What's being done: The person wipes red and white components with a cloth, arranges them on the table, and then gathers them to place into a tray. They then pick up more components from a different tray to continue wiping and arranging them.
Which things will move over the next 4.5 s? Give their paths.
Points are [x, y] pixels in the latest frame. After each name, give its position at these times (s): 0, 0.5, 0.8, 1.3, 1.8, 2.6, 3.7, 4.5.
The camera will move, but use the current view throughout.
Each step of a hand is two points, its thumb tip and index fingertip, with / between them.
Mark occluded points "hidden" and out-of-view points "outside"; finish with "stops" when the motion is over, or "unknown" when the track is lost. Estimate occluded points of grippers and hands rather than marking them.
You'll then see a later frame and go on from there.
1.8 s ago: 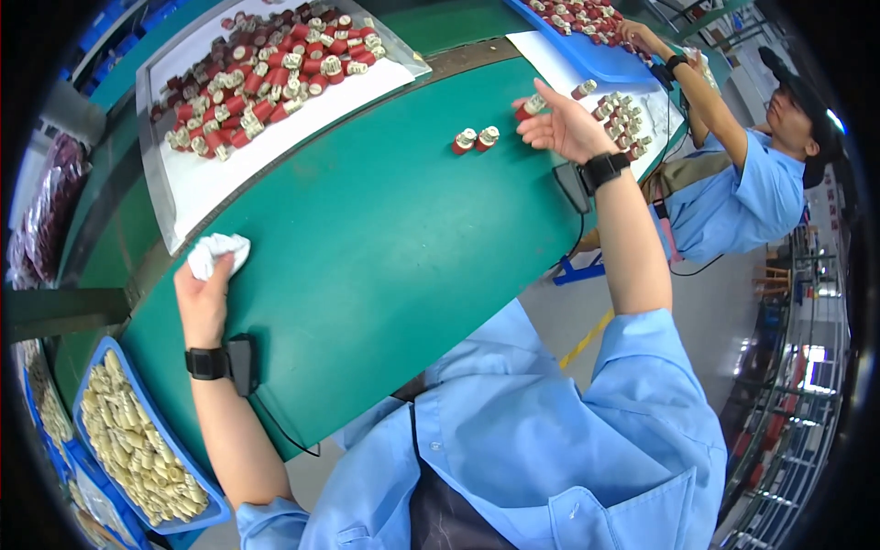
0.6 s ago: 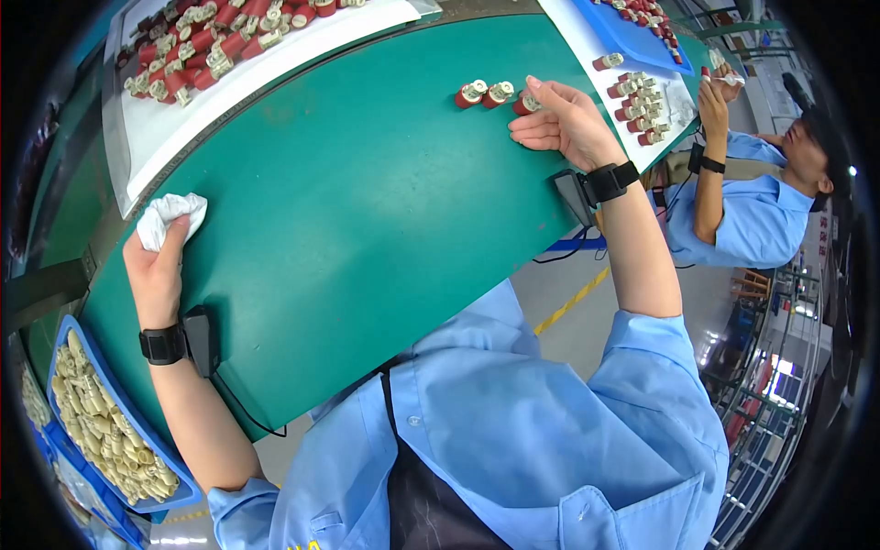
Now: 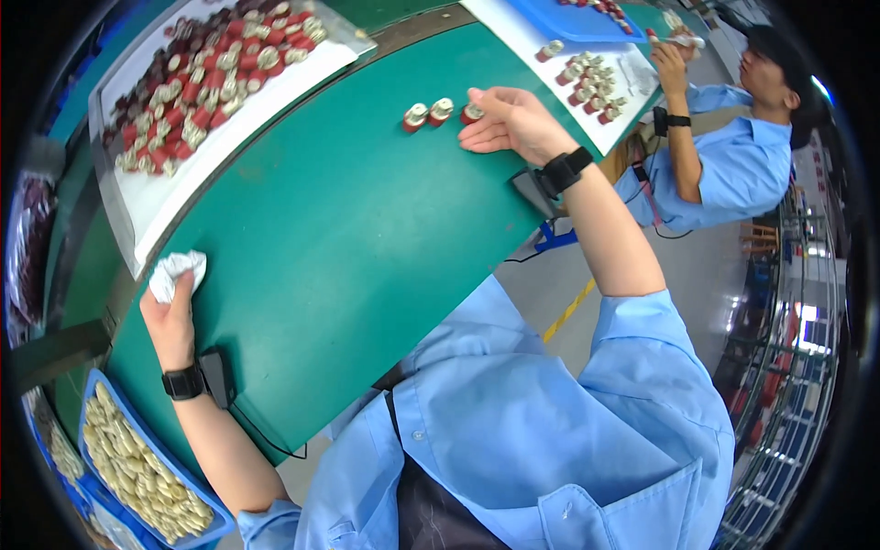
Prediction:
pair of red and white components: [612, 110] [612, 110] [612, 110] [612, 110] [612, 110] [609, 112] [606, 118] [506, 115]
right hand: [473, 88]/[467, 106] [602, 89]/[587, 100] [616, 94]/[604, 115] [613, 97]/[602, 116] [607, 87]/[598, 115] [597, 86]/[592, 116] [580, 116]/[593, 106] [492, 127]/[503, 105]

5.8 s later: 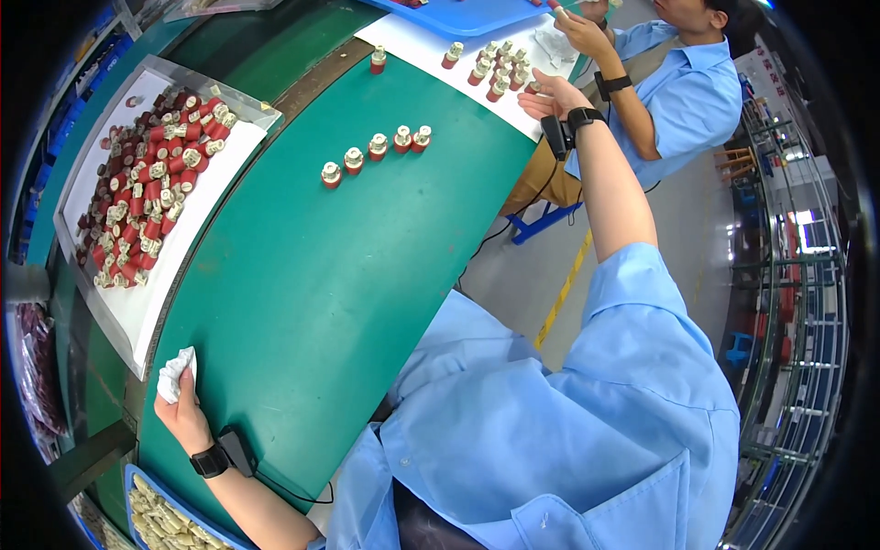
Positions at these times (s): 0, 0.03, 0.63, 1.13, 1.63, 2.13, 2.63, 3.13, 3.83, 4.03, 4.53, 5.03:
white cloth: [176, 373] [175, 374] [182, 370] [181, 372] [180, 374] [185, 367] [181, 367] [180, 371] [178, 377] [177, 372] [173, 369] [376, 480]
red and white component: [532, 89] [532, 88] [465, 116] [439, 135] stops
red and white component: [496, 89] [496, 89] [496, 89] [496, 89] [497, 92] [494, 102] [457, 129] stops
red and white component: hidden hidden hidden hidden hidden hidden hidden [530, 86] [517, 78] [518, 77] [509, 138] [444, 441]
left hand: [184, 369]/[182, 356] [184, 369]/[182, 356] [190, 367]/[187, 353] [189, 368]/[186, 356] [188, 370]/[183, 355] [194, 364]/[188, 346] [189, 364]/[186, 350] [188, 368]/[184, 354] [186, 373]/[179, 355] [185, 370]/[178, 353] [184, 365]/[180, 350] [419, 475]/[394, 457]
right hand: [531, 68]/[534, 87] [531, 69]/[533, 87] [469, 97]/[466, 110] [492, 73]/[495, 107] [495, 71]/[506, 102] [488, 92]/[495, 104] [487, 110]/[484, 103] [514, 60]/[520, 85] [517, 62]/[511, 76] [515, 62]/[509, 76] [527, 128]/[501, 128] [467, 436]/[451, 424]

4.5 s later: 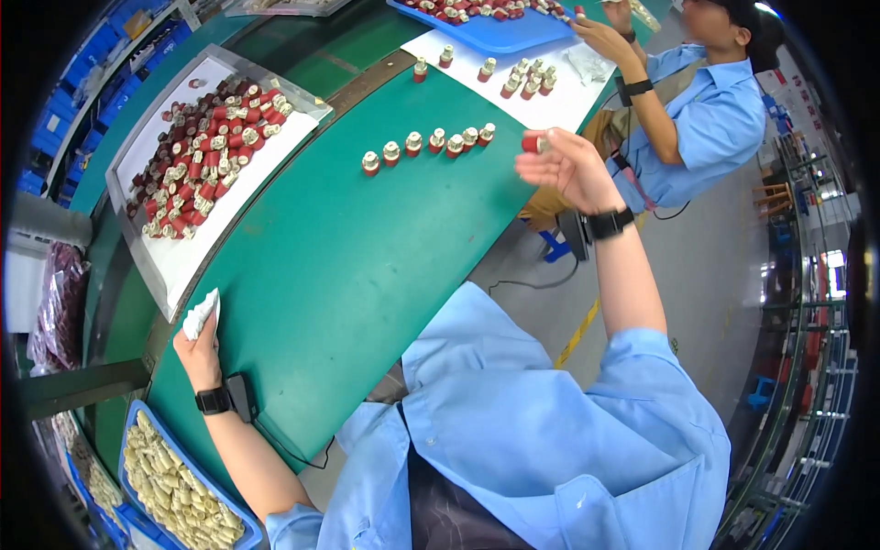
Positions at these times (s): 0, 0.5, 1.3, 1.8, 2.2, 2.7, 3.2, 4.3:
white cloth: [201, 313] [361, 419] [381, 420] [359, 308] [331, 310] [324, 328] [329, 327] [325, 337]
red and white component: [535, 143] [432, 390] [427, 396] [404, 298] [372, 300] [349, 322] [351, 323] [351, 331]
left hand: [212, 312]/[211, 298] [403, 427]/[383, 401] [419, 422]/[386, 389] [400, 310]/[381, 287] [375, 309]/[355, 290] [353, 330]/[343, 313] [348, 332]/[344, 311] [343, 334]/[344, 323]
right hand: [550, 134]/[529, 135] [455, 391]/[440, 370] [442, 393]/[425, 387] [419, 297]/[412, 301] [392, 302]/[394, 294] [375, 318]/[382, 305] [373, 317]/[385, 308] [374, 336]/[380, 314]

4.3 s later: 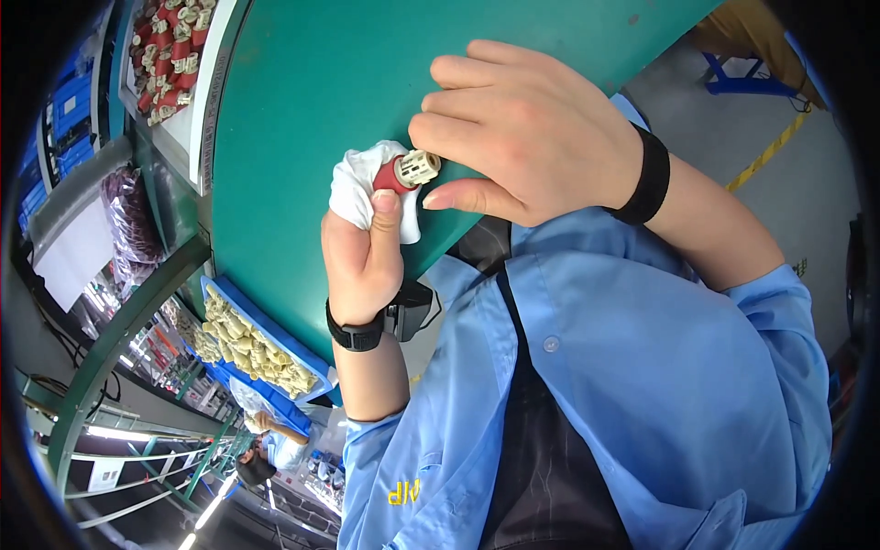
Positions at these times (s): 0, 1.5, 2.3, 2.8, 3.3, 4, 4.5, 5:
white cloth: [364, 186] [387, 178] [371, 174] [390, 171] [392, 138] [362, 115] [354, 108] [322, 110]
red and white component: [406, 172] [413, 158] [407, 170] [420, 166] [421, 134] hidden hidden hidden
left hand: [389, 181]/[401, 155] [417, 176]/[413, 152] [395, 183]/[394, 157] [414, 182]/[407, 148] [412, 154]/[407, 120] [379, 108]/[387, 106] [366, 93]/[395, 78] [333, 98]/[359, 96]
right hand: [442, 183]/[451, 144] [447, 161]/[457, 145] [449, 168]/[470, 144] [451, 164]/[470, 146] [446, 141]/[464, 128] unknown

